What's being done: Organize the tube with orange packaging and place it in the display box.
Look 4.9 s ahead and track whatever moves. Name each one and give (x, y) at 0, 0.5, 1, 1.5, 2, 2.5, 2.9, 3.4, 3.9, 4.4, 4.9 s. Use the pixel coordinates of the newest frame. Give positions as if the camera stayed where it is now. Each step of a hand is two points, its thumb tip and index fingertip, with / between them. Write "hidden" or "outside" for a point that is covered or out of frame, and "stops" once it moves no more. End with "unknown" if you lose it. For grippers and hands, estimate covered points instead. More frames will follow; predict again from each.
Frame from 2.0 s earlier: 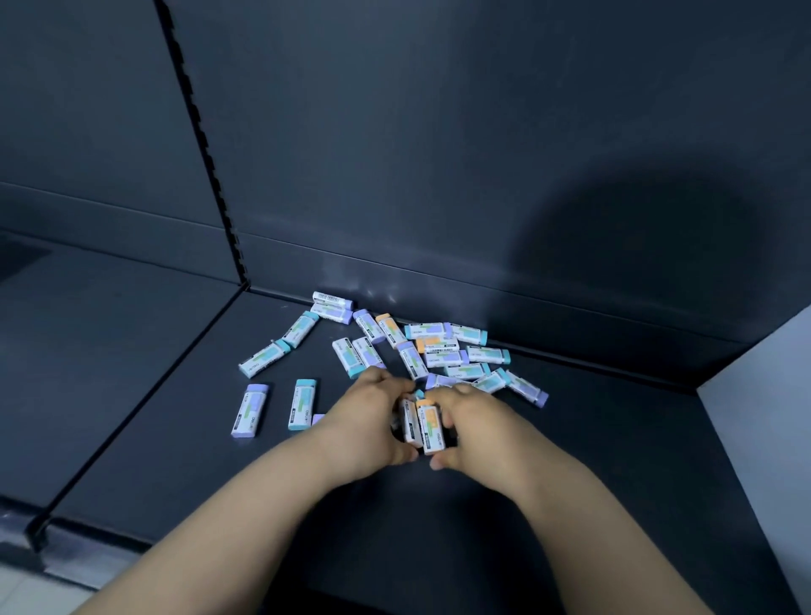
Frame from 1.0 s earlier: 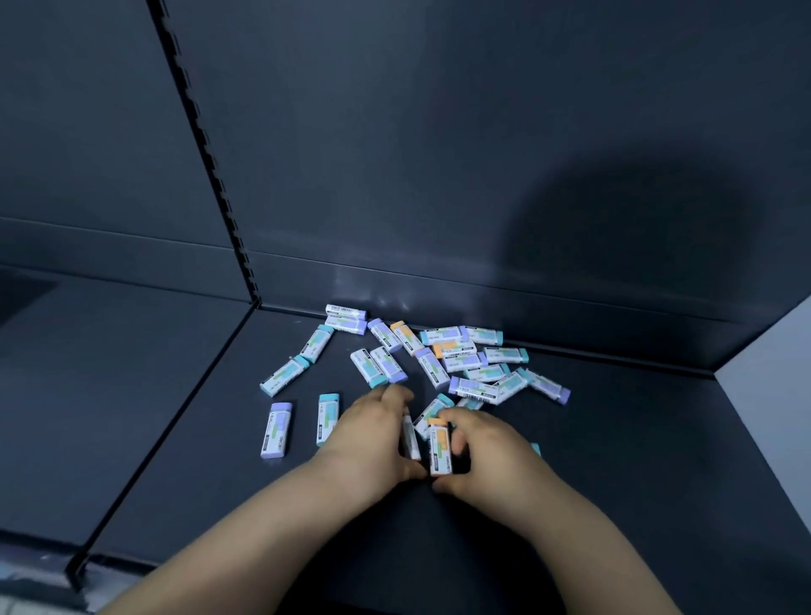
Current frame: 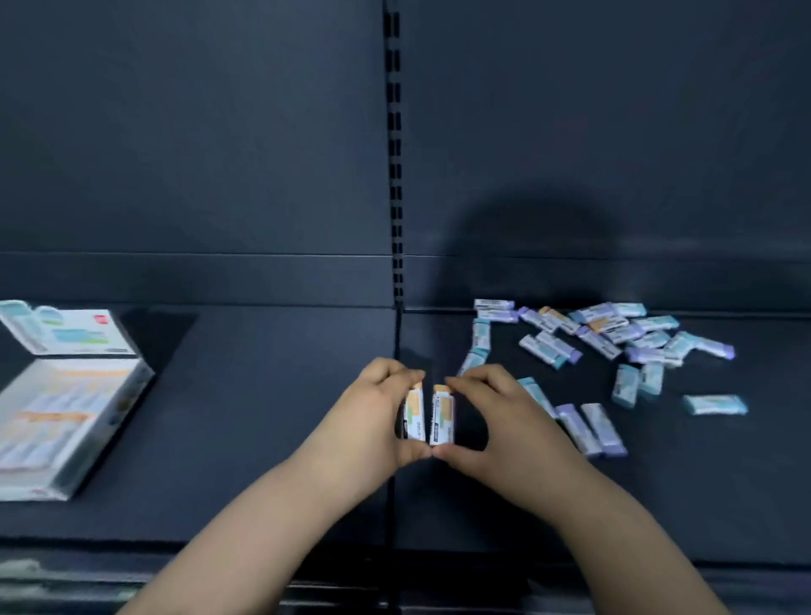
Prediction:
tube with orange packaging: (414, 412) (263, 443) (83, 446) outside outside (61, 437) (67, 436) (53, 439) (37, 441) stops
tube with orange packaging: (442, 415) (291, 438) (96, 448) (24, 433) (69, 424) (79, 435) (80, 432) (71, 438) (63, 444) stops
left hand: (440, 449)/(431, 359) (293, 486)/(300, 378) (104, 481)/(124, 382) outside (19, 440)/(67, 363) (64, 445)/(105, 405) (67, 449)/(101, 412) (76, 457)/(104, 387) (352, 489)/(351, 381) (422, 429)/(425, 340) (528, 382)/(527, 330)
right hand: (425, 447)/(435, 366) (269, 473)/(294, 374) (73, 484)/(112, 383) outside/(48, 386) (46, 442)/(87, 380) (64, 444)/(96, 404) (62, 437)/(109, 385) (44, 429)/(114, 366) (362, 516)/(409, 411) (458, 438)/(497, 362) (603, 380)/(615, 343)

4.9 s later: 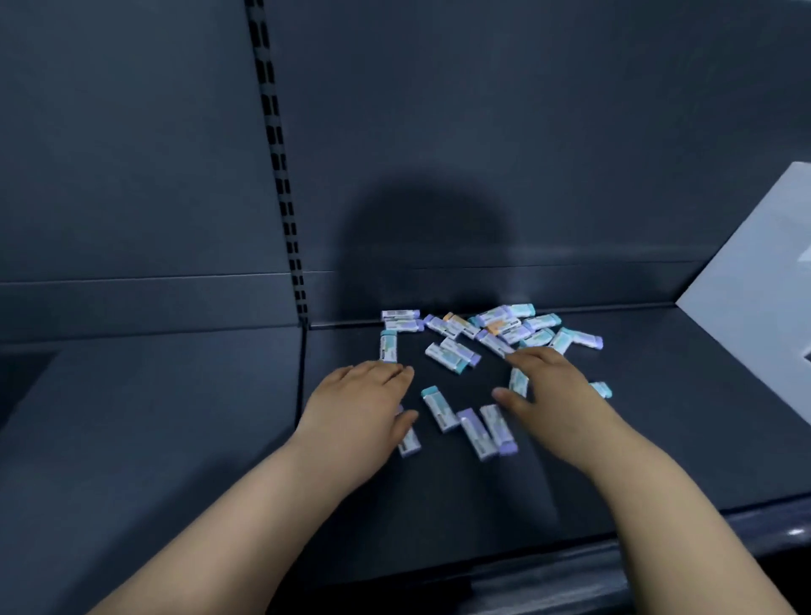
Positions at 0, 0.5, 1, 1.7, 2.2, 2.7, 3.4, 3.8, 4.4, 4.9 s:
tube with orange packaging: (461, 325) (468, 328) (466, 344) (472, 344) (276, 413) outside outside outside outside outside
tube with orange packaging: (503, 325) (503, 325) (502, 331) (515, 326) (345, 398) (72, 496) outside outside outside outside
left hand: (422, 397)/(421, 345) (447, 320)/(467, 313) (455, 343)/(461, 329) (471, 355)/(474, 339) (281, 417)/(288, 369) (33, 513)/(51, 456) outside outside outside outside
right hand: (491, 387)/(502, 349) (536, 324)/(521, 320) (506, 326)/(503, 326) (508, 337)/(514, 322) (346, 404)/(327, 390) (90, 498)/(83, 481) outside outside outside outside

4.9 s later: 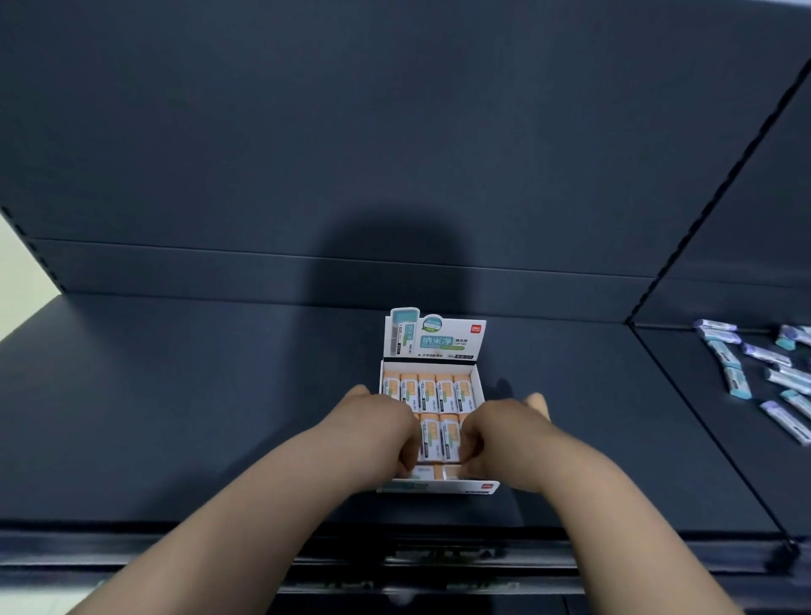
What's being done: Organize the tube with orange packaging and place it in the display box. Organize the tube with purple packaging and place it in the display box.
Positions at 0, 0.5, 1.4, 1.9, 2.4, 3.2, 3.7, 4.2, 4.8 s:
tube with purple packaging: (787, 422) (787, 422) (787, 422) (787, 422) (787, 422) (793, 420) outside outside outside
left hand: (407, 456)/(412, 456) (427, 432)/(434, 425) (751, 435)/(735, 372) (800, 444)/(776, 388) (803, 414)/(778, 367) outside/(784, 373) outside outside outside
right hand: (455, 460)/(465, 455) (460, 445)/(458, 437) (748, 453)/(734, 387) outside/(798, 413) outside/(805, 395) outside outside outside outside

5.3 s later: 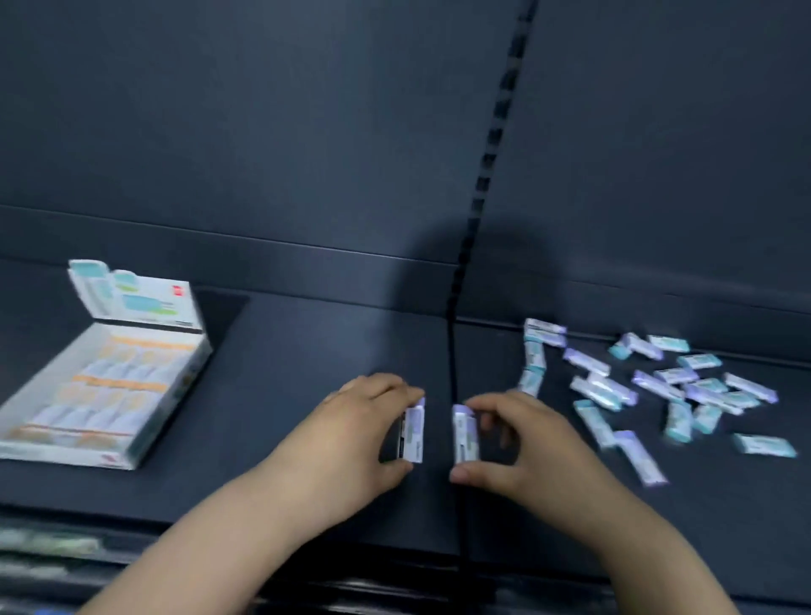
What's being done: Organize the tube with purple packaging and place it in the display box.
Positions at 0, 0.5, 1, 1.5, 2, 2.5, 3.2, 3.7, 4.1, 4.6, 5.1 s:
tube with purple packaging: (413, 431) (83, 358) (82, 358) (97, 343) (93, 345) stops
tube with purple packaging: (465, 435) (160, 394) (105, 350) (117, 350) stops
tube with purple packaging: (640, 458) (640, 458) (640, 458) (640, 458) (640, 458) (640, 458) (640, 458) (640, 458) (660, 451) (643, 465) (647, 465)
tube with purple packaging: (613, 389) (613, 389) (613, 389) (613, 389) (613, 389) (613, 389) (613, 389) (613, 389) (613, 389) (610, 388) (690, 433)
left hand: (422, 451)/(434, 375) (92, 366)/(114, 302) (87, 366)/(110, 321) (61, 364)/(90, 354) (83, 372)/(98, 318) (255, 403)/(281, 343) (522, 470)/(517, 402) (545, 419)/(549, 370) (668, 449)/(645, 404) (663, 469)/(629, 427) (656, 471)/(640, 410)
right hand: (443, 485)/(451, 410) (113, 429)/(172, 363) (68, 361)/(114, 321) (104, 356)/(126, 336) (94, 351)/(129, 301) (260, 429)/(317, 369) (562, 500)/(583, 434) (625, 484)/(637, 452) (673, 472)/(672, 457) (616, 406)/(605, 376) (678, 405)/(644, 404)

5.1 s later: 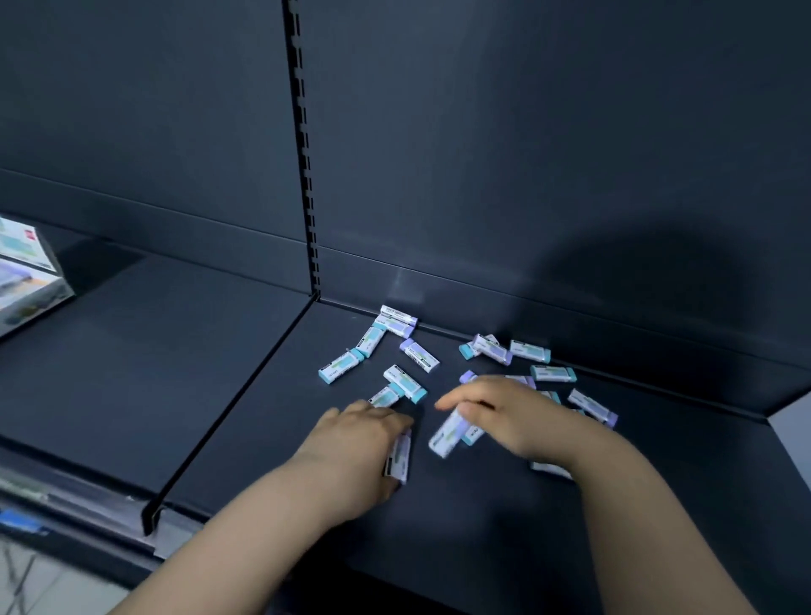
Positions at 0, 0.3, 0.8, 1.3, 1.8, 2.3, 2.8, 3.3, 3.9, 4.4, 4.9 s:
tube with purple packaging: (400, 455) (395, 457) (330, 422) (80, 378) (14, 347) outside (10, 285) stops
tube with purple packaging: (450, 431) (428, 461) (348, 416) (81, 378) (33, 359) outside (19, 288) (22, 289) stops
left hand: (411, 463)/(426, 404) (399, 481)/(415, 409) (339, 446)/(357, 377) (37, 406)/(99, 348) outside/(33, 310) outside outside/(24, 260) outside/(5, 264) (106, 371)/(142, 305) (199, 407)/(234, 349) (254, 418)/(271, 371)
right hand: (455, 403)/(432, 398) (418, 486)/(415, 409) (322, 446)/(345, 378) (40, 406)/(89, 339) outside/(42, 321) outside outside/(23, 259) outside/(29, 252) (141, 401)/(199, 357) (329, 420)/(349, 387) (416, 355)/(428, 349)

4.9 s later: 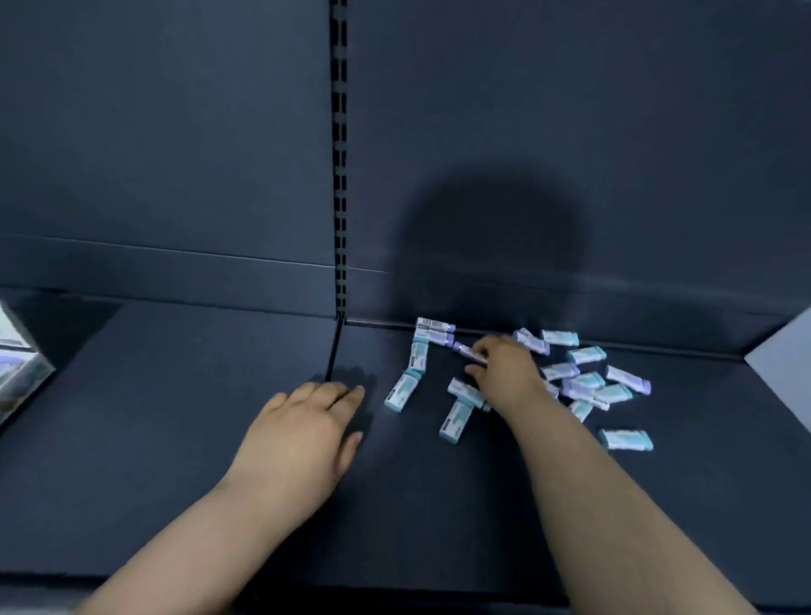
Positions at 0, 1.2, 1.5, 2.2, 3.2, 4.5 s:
tube with purple packaging: (470, 353) (429, 454) (435, 459) (148, 445) outside outside
tube with purple packaging: (436, 325) (379, 441) (381, 454) (95, 443) outside outside
left hand: (343, 467)/(345, 413) (397, 443)/(365, 429) (394, 482)/(396, 411) (100, 494)/(109, 426) outside (36, 494)/(74, 415)
right hand: (469, 362)/(475, 353) (413, 463)/(439, 447) (438, 496)/(405, 431) (119, 490)/(150, 399) outside (78, 424)/(128, 375)

